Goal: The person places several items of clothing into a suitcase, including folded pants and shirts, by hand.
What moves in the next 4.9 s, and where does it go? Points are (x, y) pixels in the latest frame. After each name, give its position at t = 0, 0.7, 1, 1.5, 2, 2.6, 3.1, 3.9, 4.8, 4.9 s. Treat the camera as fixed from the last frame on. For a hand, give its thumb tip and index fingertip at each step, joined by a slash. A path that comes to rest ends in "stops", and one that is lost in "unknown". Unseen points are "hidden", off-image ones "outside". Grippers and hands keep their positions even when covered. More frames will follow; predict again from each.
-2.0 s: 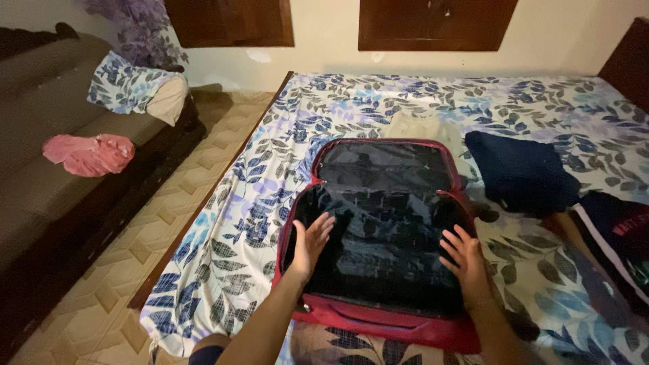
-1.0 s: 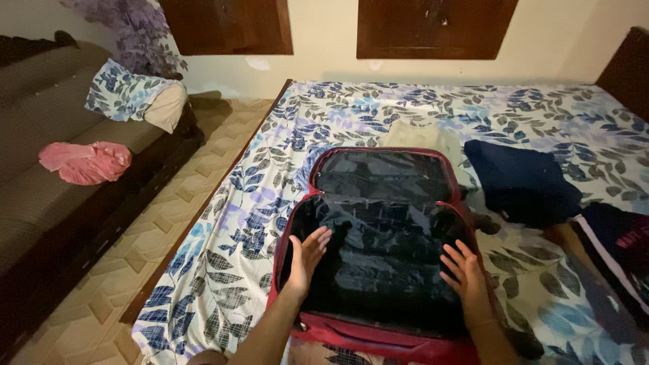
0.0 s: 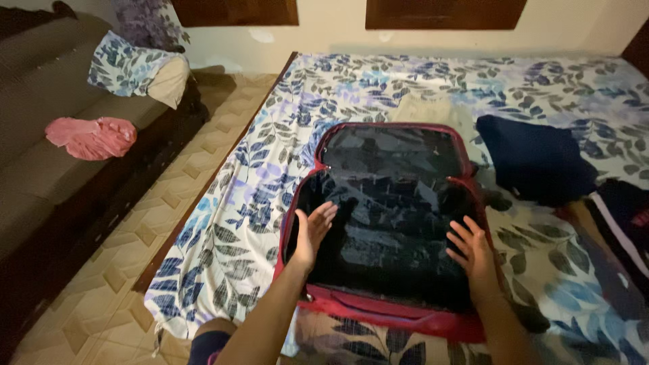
left hand: (297, 211)/(330, 203) (295, 212)/(328, 204) (294, 213)/(327, 206) (358, 241)/(355, 247) (374, 282)/(375, 268) (394, 251)/(404, 231) (394, 273)/(391, 266) (324, 259)/(323, 242) (275, 224)/(272, 216) (275, 223)/(278, 215)
right hand: (480, 227)/(468, 217) (477, 230)/(463, 217) (475, 230)/(462, 218) (475, 233)/(465, 221) (463, 236)/(454, 224) (455, 234)/(447, 224) (456, 256)/(455, 239) (439, 275)/(454, 261) (453, 244)/(461, 230) (462, 246)/(478, 227)

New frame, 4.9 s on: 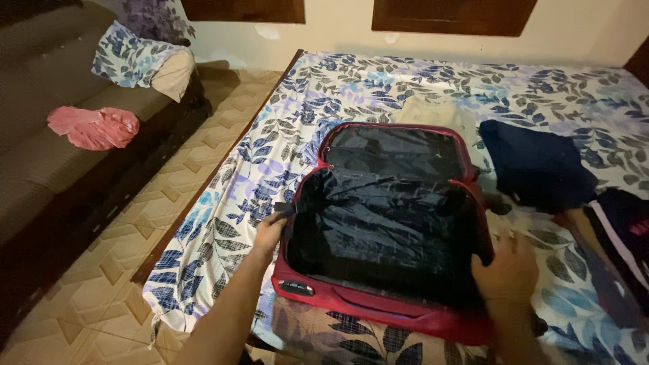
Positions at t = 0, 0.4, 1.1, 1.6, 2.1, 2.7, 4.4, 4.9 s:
left hand: (285, 219)/(287, 211) (288, 225)/(292, 215) (280, 245)/(285, 236) (278, 232)/(276, 221) (317, 232)/(297, 203) (312, 231)/(300, 206) unknown
right hand: (474, 246)/(491, 228) (488, 268)/(498, 245) (486, 291)/(498, 260) (484, 284)/(504, 259) (467, 248)/(489, 229) (464, 254)/(489, 230) (468, 149)/(464, 157) (476, 124)/(481, 128)

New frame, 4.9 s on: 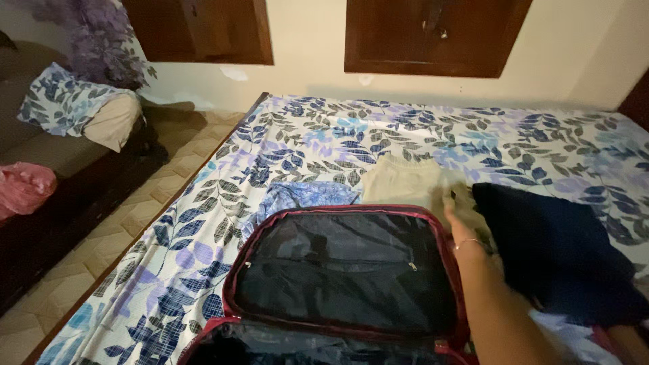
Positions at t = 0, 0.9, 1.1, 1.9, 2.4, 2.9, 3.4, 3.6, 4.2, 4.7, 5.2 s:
folded beige pants: (418, 191) outside outside hidden outside outside outside stops
right hand: (457, 198)/(463, 200) outside outside outside outside outside outside outside outside outside outside

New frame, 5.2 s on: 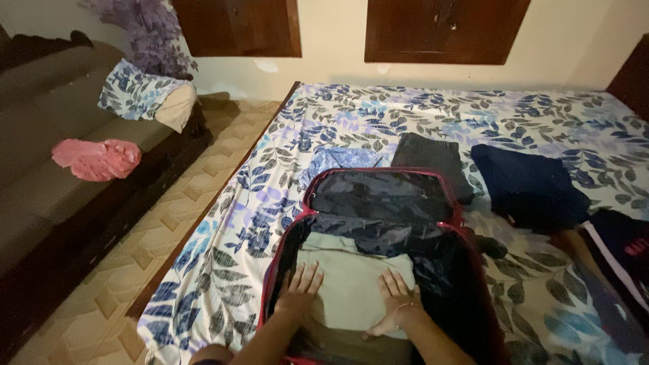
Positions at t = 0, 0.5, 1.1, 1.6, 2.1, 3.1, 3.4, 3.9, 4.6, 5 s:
folded beige pants: (353, 293) (353, 293) (353, 293) (353, 293) (353, 293) (370, 300) (362, 301) (364, 301) (369, 301) (373, 304)
left hand: (314, 317)/(318, 274) (313, 302)/(318, 274) (311, 305)/(316, 273) (314, 309)/(320, 274) (324, 322)/(313, 273) (387, 302)/(368, 279) (402, 347)/(392, 288) (403, 354)/(387, 296) (382, 358)/(382, 304) (382, 351)/(381, 301)
right hand: (370, 340)/(381, 274) (368, 344)/(380, 276) (374, 331)/(366, 290) (384, 341)/(366, 292) (384, 336)/(367, 291) (428, 283)/(439, 274) (434, 292)/(447, 261) (425, 321)/(431, 284) (431, 325)/(438, 270) (425, 305)/(434, 282)

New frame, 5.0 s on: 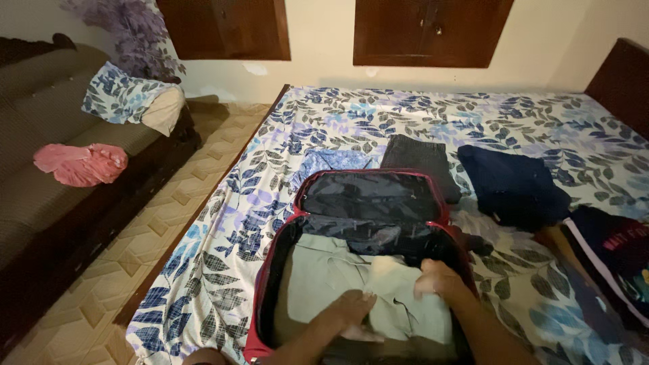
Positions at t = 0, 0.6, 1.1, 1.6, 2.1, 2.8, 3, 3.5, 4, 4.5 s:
folded beige pants: (365, 296) (348, 291) (328, 272) stops
folded dark grey jeans: (419, 162) (419, 162) (419, 162) (419, 162) (419, 162) (415, 151) (419, 144) (470, 122) (471, 94) (391, 252)
left hand: (375, 341)/(373, 293) (320, 273)/(297, 246) (329, 322)/(323, 265) (338, 310)/(323, 258) (332, 280)/(338, 267) (338, 262)/(337, 254) (340, 264)/(339, 257) (339, 270)/(340, 260) (366, 284)/(351, 245) (291, 247)/(317, 247)
right hand: (416, 295)/(425, 273) (337, 254)/(342, 248) (350, 321)/(363, 267) (356, 316)/(357, 276) (450, 175)/(445, 188) (431, 175)/(427, 184) (449, 161)/(456, 166) (494, 96)/(521, 84) (527, 26)/(533, 9) (465, 187)/(458, 180)

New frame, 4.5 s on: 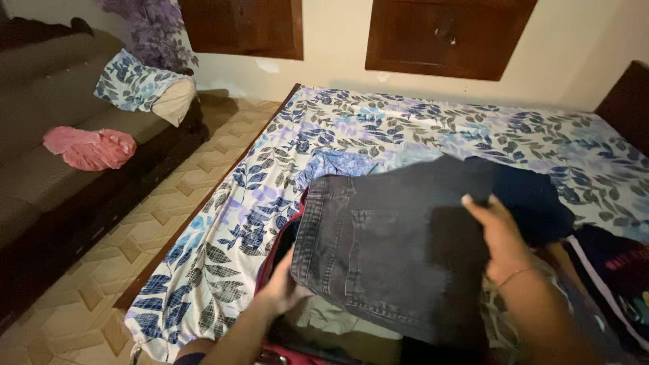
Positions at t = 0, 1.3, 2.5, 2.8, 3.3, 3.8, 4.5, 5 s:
folded dark grey jeans: (393, 253) (347, 282) stops
left hand: (294, 246)/(318, 248) (338, 289)/(321, 248) (311, 342)/(313, 261) (311, 343)/(313, 262) (339, 285)/(321, 244) (328, 286)/(308, 252) (331, 284)/(312, 243) (330, 282)/(312, 241)
right hand: (465, 197)/(458, 191) (348, 292)/(373, 261) (364, 360)/(372, 283) (365, 361)/(372, 284) (339, 295)/(368, 258) (341, 296)/(372, 262) (348, 295)/(374, 268) unknown

